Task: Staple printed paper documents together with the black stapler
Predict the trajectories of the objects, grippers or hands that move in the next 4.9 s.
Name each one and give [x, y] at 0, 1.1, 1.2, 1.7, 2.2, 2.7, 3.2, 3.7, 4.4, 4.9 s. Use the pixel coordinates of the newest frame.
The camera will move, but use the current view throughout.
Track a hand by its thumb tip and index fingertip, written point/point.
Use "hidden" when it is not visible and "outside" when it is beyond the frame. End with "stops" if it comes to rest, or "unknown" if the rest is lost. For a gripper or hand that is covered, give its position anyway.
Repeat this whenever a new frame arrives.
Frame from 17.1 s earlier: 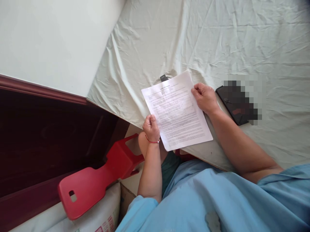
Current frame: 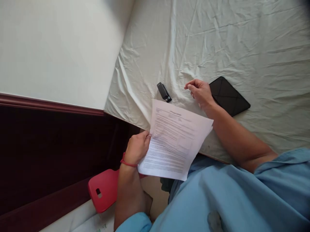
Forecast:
stack of printed paper documents: [173, 140] [171, 141] [171, 141] [169, 128] [177, 133] [180, 138] [180, 139] [183, 139] [188, 128] [191, 123]
left hand: [151, 134]/[149, 141] [157, 139]/[159, 135] [158, 139]/[159, 136] [155, 132]/[158, 127] [164, 131]/[167, 130] [167, 135]/[171, 129] [168, 131]/[174, 132] [167, 127]/[175, 127] [169, 121]/[171, 120] [170, 118]/[172, 118]
right hand: [187, 85]/[187, 87] [181, 120]/[176, 119] [181, 120]/[176, 118] [172, 109]/[170, 109] [179, 92]/[174, 79] [166, 109]/[164, 110] [164, 106]/[167, 111] [168, 104]/[170, 108] [172, 98]/[175, 101] [174, 94]/[175, 96]

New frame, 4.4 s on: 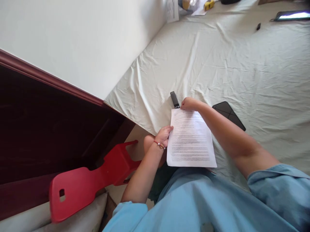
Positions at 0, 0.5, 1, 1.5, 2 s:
stack of printed paper documents: [191, 137] [193, 134] [194, 133] [197, 133] [197, 132]
right hand: [182, 108]/[183, 111] [184, 105]/[184, 107] [181, 103]/[173, 102] [179, 104]/[174, 107] [181, 109]/[174, 106]

